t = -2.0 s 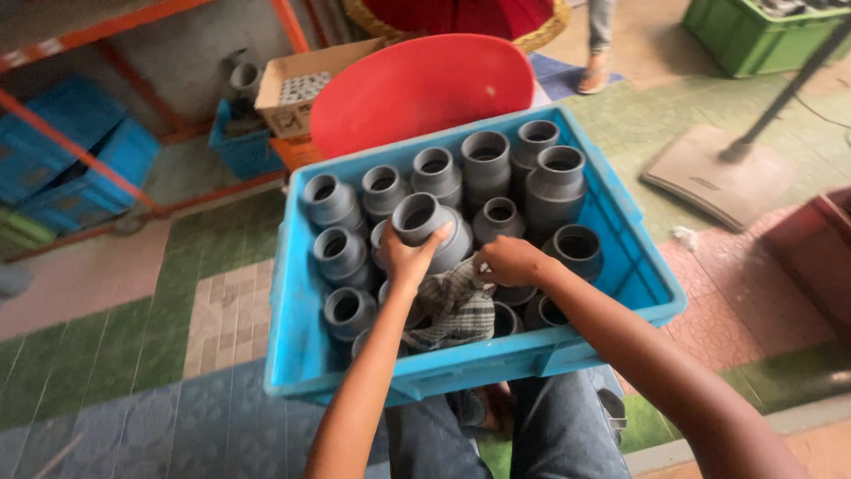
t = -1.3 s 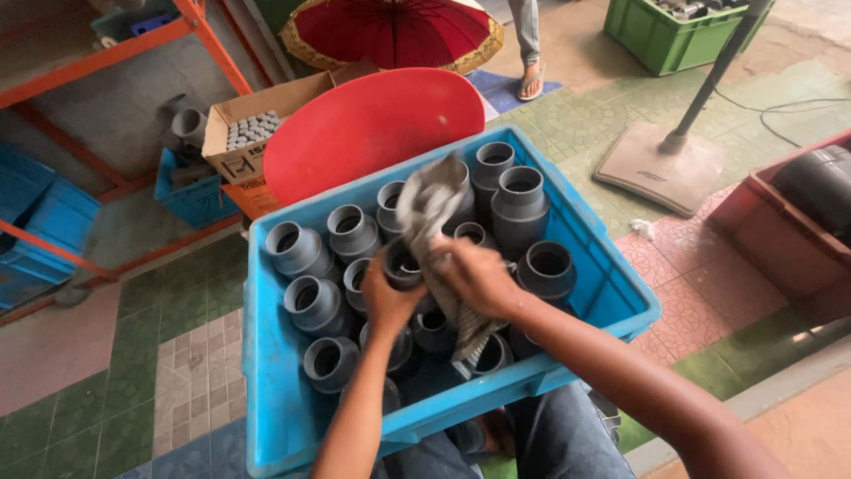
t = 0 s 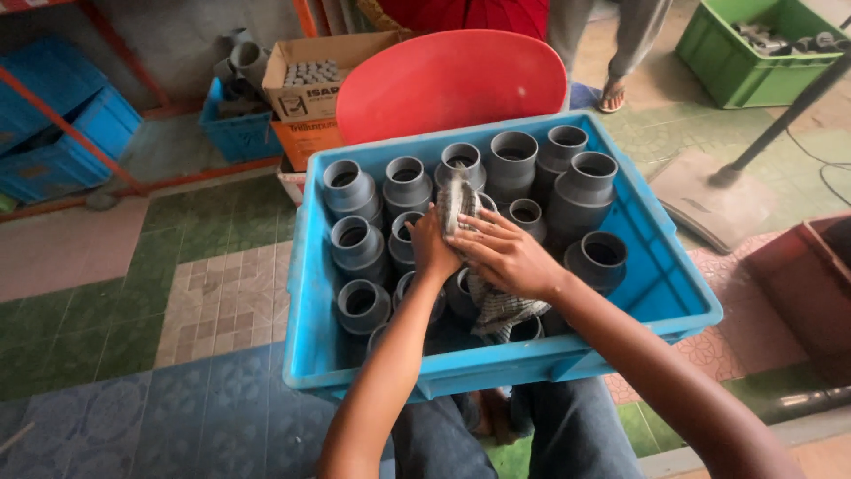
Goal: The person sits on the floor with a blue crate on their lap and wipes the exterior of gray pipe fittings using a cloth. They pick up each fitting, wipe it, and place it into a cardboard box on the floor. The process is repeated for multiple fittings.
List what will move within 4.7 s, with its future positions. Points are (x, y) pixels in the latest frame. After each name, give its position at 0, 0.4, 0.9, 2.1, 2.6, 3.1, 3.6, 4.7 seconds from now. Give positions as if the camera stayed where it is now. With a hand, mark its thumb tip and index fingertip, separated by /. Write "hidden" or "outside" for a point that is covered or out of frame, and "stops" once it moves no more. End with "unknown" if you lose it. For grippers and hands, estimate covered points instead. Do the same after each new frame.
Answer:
gray pipe reducer fitting: (459, 242) (452, 212) (437, 215) (449, 225) (436, 221) (462, 228) (433, 218) (443, 227)
checkered cloth: (487, 273) (487, 270) (490, 277) (498, 295) (491, 291) (509, 301) (498, 287) (504, 294)
left hand: (464, 240)/(437, 205) (481, 207)/(440, 193) (455, 198)/(422, 197) (476, 213)/(429, 199) (458, 207)/(423, 187) (478, 215)/(450, 193) (463, 200)/(415, 191) (466, 209)/(424, 195)
right hand: (466, 262)/(451, 241) (493, 246)/(488, 204) (473, 240)/(456, 206) (463, 290)/(472, 209) (466, 287)/(472, 205) (467, 277)/(479, 200) (461, 276)/(460, 215) (466, 283)/(470, 217)

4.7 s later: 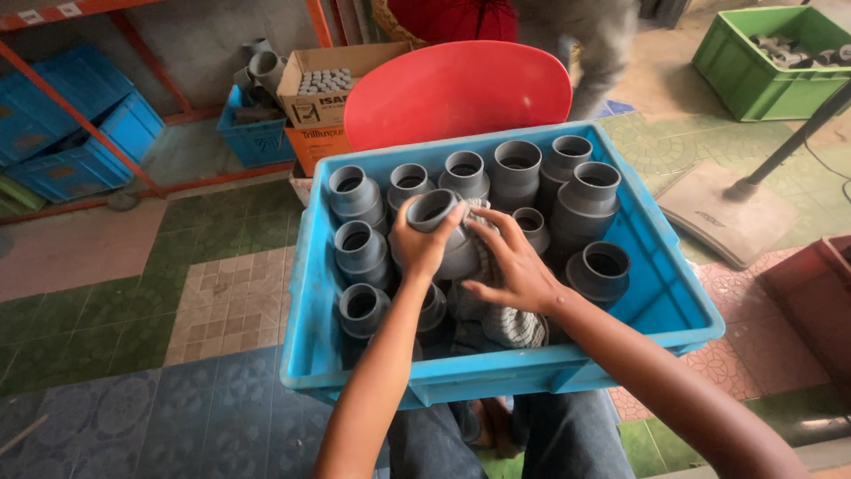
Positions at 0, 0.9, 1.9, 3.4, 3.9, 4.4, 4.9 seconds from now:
gray pipe reducer fitting: (443, 230) (457, 236) (443, 228) (472, 257) (466, 256) (475, 244) (452, 226)
checkered cloth: (500, 299) (502, 305) (497, 294) (502, 290) (489, 281) (507, 281) (499, 287)
left hand: (465, 213)/(425, 197) (479, 218)/(439, 203) (464, 214)/(426, 194) (494, 256)/(471, 239) (478, 243)/(457, 215) (499, 239)/(466, 209) (471, 209)/(432, 197)
right hand: (462, 287)/(468, 221) (464, 281)/(479, 211) (457, 280)/(469, 210) (476, 241)/(484, 239) (481, 251)/(479, 247) (517, 209)/(509, 195) (479, 241)/(481, 208)

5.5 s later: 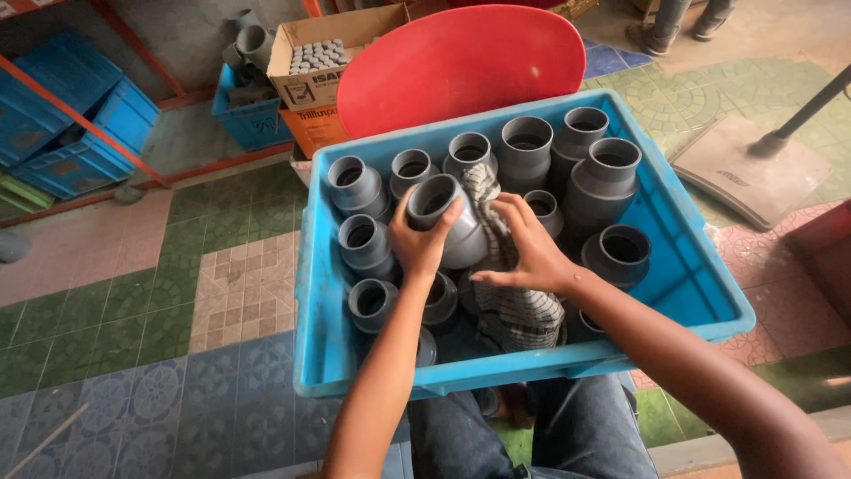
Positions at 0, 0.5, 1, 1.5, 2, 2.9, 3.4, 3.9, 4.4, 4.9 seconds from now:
gray pipe reducer fitting: (447, 221) (466, 229) (462, 226) (438, 215) (436, 222) (477, 241) (466, 232) (448, 223) (474, 235) (442, 222)
checkered cloth: (512, 286) (516, 296) (517, 292) (512, 287) (513, 292) (520, 314) (513, 299) (514, 290) (518, 312) (514, 287)
left hand: (463, 204)/(427, 184) (489, 217)/(449, 196) (486, 211)/(440, 195) (459, 191)/(412, 188) (453, 202)/(415, 184) (497, 238)/(471, 196) (485, 218)/(448, 192) (480, 211)/(427, 181) (493, 223)/(459, 189) (467, 200)/(421, 184)
right hand: (474, 282)/(487, 204) (476, 269)/(484, 203) (480, 251)/(485, 205) (480, 265)/(480, 205) (483, 268)/(484, 218) (487, 284)/(487, 217) (480, 275)/(483, 205) (483, 258)/(488, 209) (483, 291)/(485, 195) (475, 260)/(483, 203)

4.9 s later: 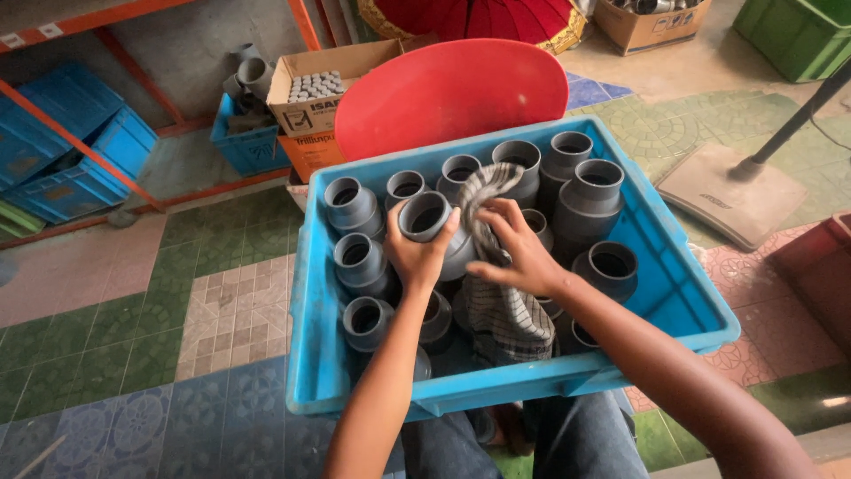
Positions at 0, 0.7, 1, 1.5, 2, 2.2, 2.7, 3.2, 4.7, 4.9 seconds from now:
gray pipe reducer fitting: (436, 234) (475, 266) (458, 239) (470, 239) (463, 246) (452, 241) (463, 243) (443, 237) (455, 240) (455, 241)
checkered cloth: (505, 295) (514, 327) (506, 316) (506, 318) (508, 313) (508, 306) (510, 317) (504, 301) (498, 307) (497, 309)
left hand: (460, 213)/(416, 199) (497, 266)/(482, 217) (473, 226)/(437, 208) (489, 238)/(455, 204) (484, 233)/(453, 207) (473, 230)/(434, 207) (479, 234)/(448, 208) (465, 224)/(428, 204) (468, 216)/(442, 201) (466, 220)/(441, 202)
right hand: (468, 270)/(475, 216) (481, 311)/(466, 234) (471, 287)/(476, 219) (473, 286)/(481, 211) (479, 270)/(479, 222) (474, 279)/(478, 220) (473, 285)/(479, 210) (478, 271)/(472, 226) (482, 259)/(480, 221) (481, 259)/(480, 218)

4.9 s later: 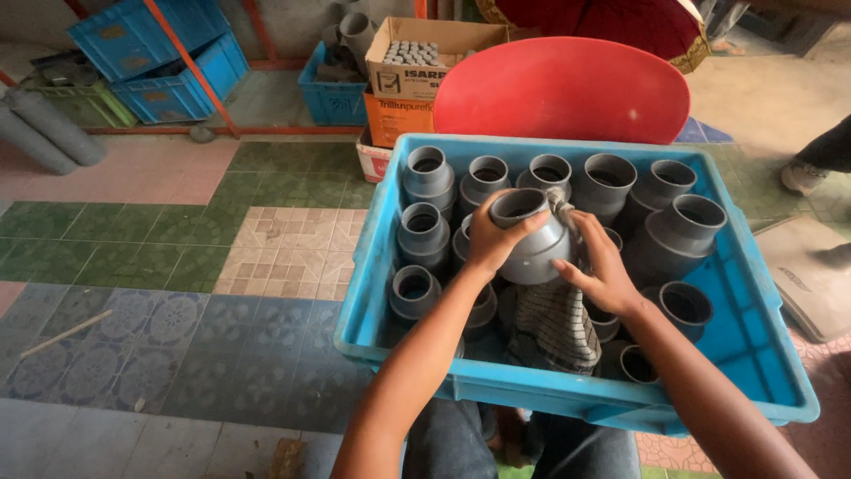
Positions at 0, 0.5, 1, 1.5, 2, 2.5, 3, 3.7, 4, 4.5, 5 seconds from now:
gray pipe reducer fitting: (531, 236) (538, 243) (538, 251) (542, 255) (544, 251) (526, 243) (513, 218) (532, 232) (545, 250) (516, 218) (533, 253)
checkered cloth: (555, 314) (554, 324) (556, 332) (563, 305) (569, 303) (563, 299) (561, 299) (561, 314) (559, 330) (560, 305) (562, 329)
left hand: (550, 217)/(525, 193) (563, 226)/(534, 200) (559, 245)/(544, 205) (561, 273)/(545, 190) (562, 278)/(541, 183) (551, 251)/(515, 164) (545, 217)/(486, 158) (555, 230)/(506, 160) (558, 258)/(557, 190) (545, 211)/(506, 177) (554, 259)/(550, 210)
right hand: (554, 261)/(563, 220) (544, 282)/(562, 220) (543, 295)/(547, 230) (555, 250)/(550, 244) (564, 254)/(548, 240) (570, 258)/(549, 250) (566, 257)/(552, 218) (538, 279)/(566, 214) (538, 300)/(557, 210) (531, 275)/(555, 216) (536, 297)/(540, 236)

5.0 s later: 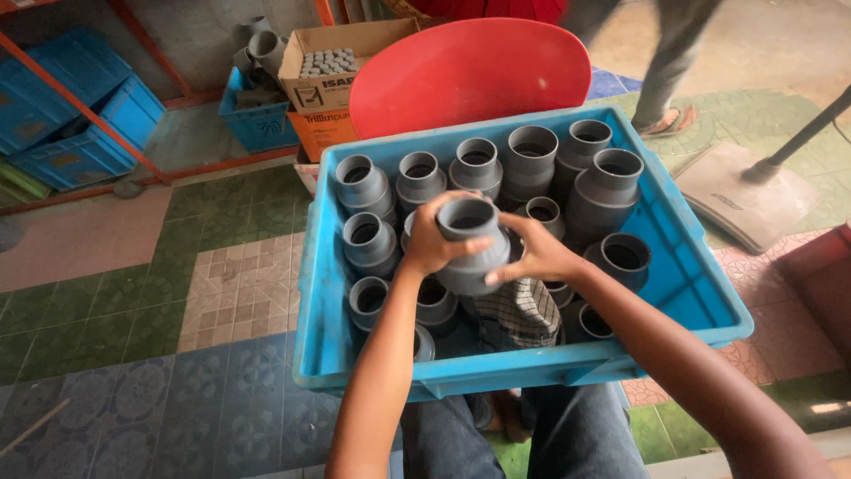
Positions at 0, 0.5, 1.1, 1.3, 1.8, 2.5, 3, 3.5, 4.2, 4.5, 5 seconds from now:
gray pipe reducer fitting: (471, 245) (476, 258) (542, 199) (542, 208) (545, 207) hidden hidden hidden hidden hidden hidden
left hand: (490, 246)/(477, 199) (481, 267)/(496, 209) (557, 196)/(521, 160) (551, 214)/(523, 174) (545, 227)/(524, 192) (496, 235)/(444, 173) outside outside outside outside outside
right hand: (484, 286)/(476, 225) (504, 320)/(482, 289) (564, 171)/(560, 166) (561, 172)/(554, 180) (559, 198)/(574, 183) (491, 196)/(499, 182) outside outside outside outside outside

